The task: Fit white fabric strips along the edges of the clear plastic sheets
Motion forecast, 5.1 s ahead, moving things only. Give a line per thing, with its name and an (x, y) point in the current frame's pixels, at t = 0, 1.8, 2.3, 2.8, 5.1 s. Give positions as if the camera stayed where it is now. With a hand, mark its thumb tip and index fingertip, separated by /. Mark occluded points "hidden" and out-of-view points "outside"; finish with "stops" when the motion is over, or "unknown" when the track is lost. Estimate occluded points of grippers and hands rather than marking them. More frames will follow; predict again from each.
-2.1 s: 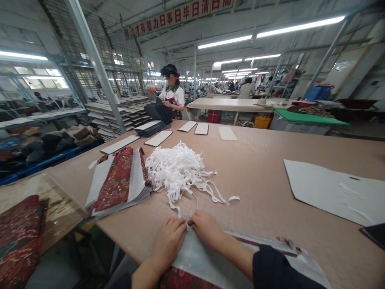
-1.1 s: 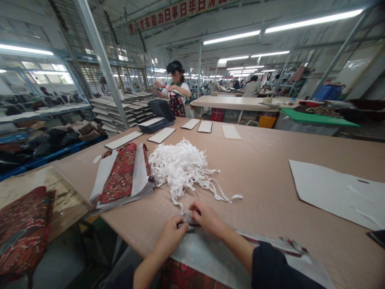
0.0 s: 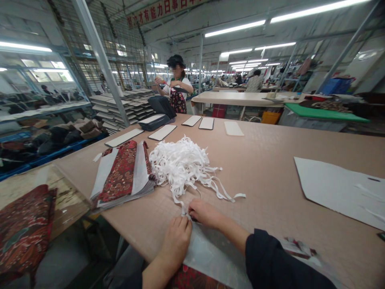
translucent sheet with red patterned fabric: (223, 258) (245, 279) hidden hidden hidden
translucent sheet with red patterned fabric: hidden (238, 241) (248, 266) (257, 269) (260, 262)
left hand: (187, 228)/(192, 223) (215, 246)/(213, 251) (232, 281)/(233, 278) (229, 247)/(232, 242) (194, 178)/(185, 167)
right hand: (192, 213)/(189, 216) (266, 273)/(255, 268) (260, 246)/(253, 245) (285, 270)/(273, 251) (328, 196)/(335, 207)

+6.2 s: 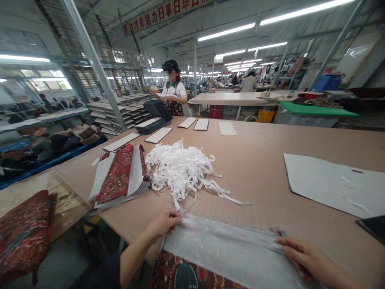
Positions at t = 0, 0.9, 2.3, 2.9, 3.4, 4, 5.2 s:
translucent sheet with red patterned fabric: (227, 253) (227, 253) (227, 253) (227, 253) (227, 253) (227, 253) (246, 246)
white fabric strip: (229, 227) (228, 230) (234, 228) (225, 224) (221, 221) (221, 221) (233, 230)
left hand: (185, 220)/(181, 222) (181, 216)/(184, 215) (187, 226)/(198, 221) (218, 228)/(227, 225) (241, 237)/(250, 234) (249, 240)/(260, 235) (181, 235)/(192, 223)
right hand: (278, 247)/(278, 252) (282, 244)/(278, 240) (282, 238)/(278, 239) (284, 238)/(277, 237) (304, 244)/(296, 239) (296, 243)/(287, 239) (310, 270)/(287, 251)

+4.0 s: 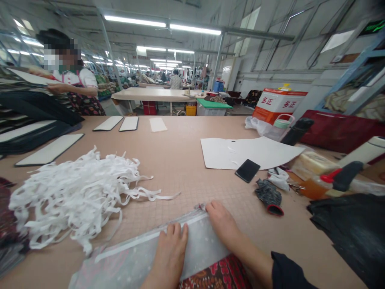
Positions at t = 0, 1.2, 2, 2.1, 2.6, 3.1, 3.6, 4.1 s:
translucent sheet with red patterned fabric: (189, 250) (177, 259) (169, 260) (168, 255) (167, 249) (160, 247) stops
white fabric strip: (153, 235) (167, 236) (161, 233) (161, 233) (159, 232) stops
left hand: (177, 240)/(187, 226) outside/(110, 269) (95, 283)/(108, 262) (98, 272)/(109, 258) (200, 219)/(202, 210) (204, 215)/(205, 215) (203, 218)/(208, 212) (204, 219)/(208, 214)
right hand: (210, 215)/(204, 216) (219, 230)/(207, 225) (214, 221)/(206, 221) (216, 217)/(210, 218) (217, 215)/(217, 216) (214, 212)/(210, 205) (210, 207)/(210, 210) (210, 207)/(208, 207)

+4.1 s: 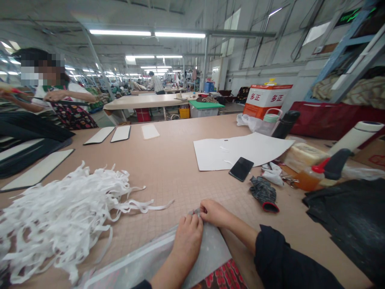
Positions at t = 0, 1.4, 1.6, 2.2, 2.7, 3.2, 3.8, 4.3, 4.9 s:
translucent sheet with red patterned fabric: (161, 258) (173, 275) (161, 285) outside outside outside outside stops
white fabric strip: (149, 249) (125, 266) hidden hidden hidden hidden hidden hidden hidden
left hand: (198, 227)/(201, 221) (164, 255)/(167, 250) (136, 274)/(141, 270) outside/(107, 287) (104, 285)/(105, 288) (116, 277)/(119, 279) (116, 280)/(117, 282) outside outside
right hand: (204, 214)/(202, 213) (203, 234)/(193, 231) (205, 235)/(193, 232) (150, 259)/(148, 265) (141, 259)/(137, 264) (128, 267)/(128, 270) (133, 263)/(133, 269) (154, 270)/(151, 269) outside

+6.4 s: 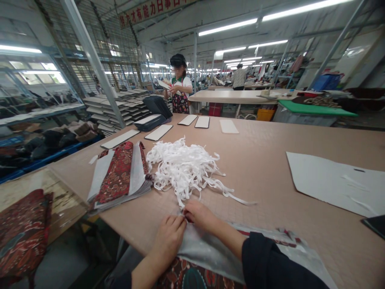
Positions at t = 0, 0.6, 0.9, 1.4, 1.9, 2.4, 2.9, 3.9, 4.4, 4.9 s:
translucent sheet with red patterned fabric: (224, 257) (224, 256) (226, 257) (225, 265) hidden hidden hidden hidden hidden hidden
translucent sheet with red patterned fabric: hidden hidden hidden (218, 230) (218, 230) (247, 255) (252, 252) (244, 250) stops
white fabric strip: hidden hidden hidden hidden hidden hidden hidden hidden (238, 152) (328, 204)
left hand: (182, 228)/(187, 223) (185, 228)/(189, 225) (183, 228)/(187, 226) (205, 244)/(201, 246) outside (237, 242)/(237, 241) (187, 220)/(190, 220) (190, 174)/(188, 162) (184, 182)/(181, 165) (187, 176)/(182, 163)
right hand: (188, 214)/(185, 216) (188, 209)/(184, 210) (204, 221)/(200, 221) (238, 255)/(225, 246) (266, 251)/(256, 247) (262, 258)/(254, 250) (311, 252)/(298, 246) (205, 158)/(204, 155) (259, 146)/(257, 149) (317, 146)/(318, 149)

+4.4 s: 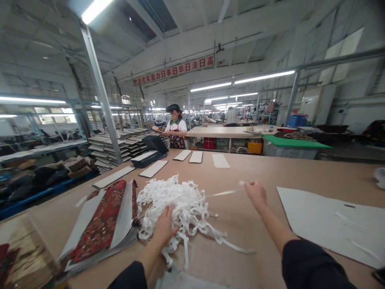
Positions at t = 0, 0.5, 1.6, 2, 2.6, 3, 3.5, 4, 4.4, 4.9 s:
white fabric strip: (227, 192) (318, 254) (219, 257) (224, 278) outside outside (223, 288) (220, 287) (227, 288) (226, 287)
left hand: (176, 229)/(173, 207) (179, 220)/(174, 204) (212, 252)/(209, 257) (179, 267)/(177, 267) (175, 280)/(175, 285) (175, 279)/(177, 280) outside/(200, 281) outside/(216, 287) outside outside
right hand: (245, 185)/(245, 188) (288, 187)/(291, 190) (231, 264)/(231, 276) (272, 287)/outside outside outside outside outside outside outside

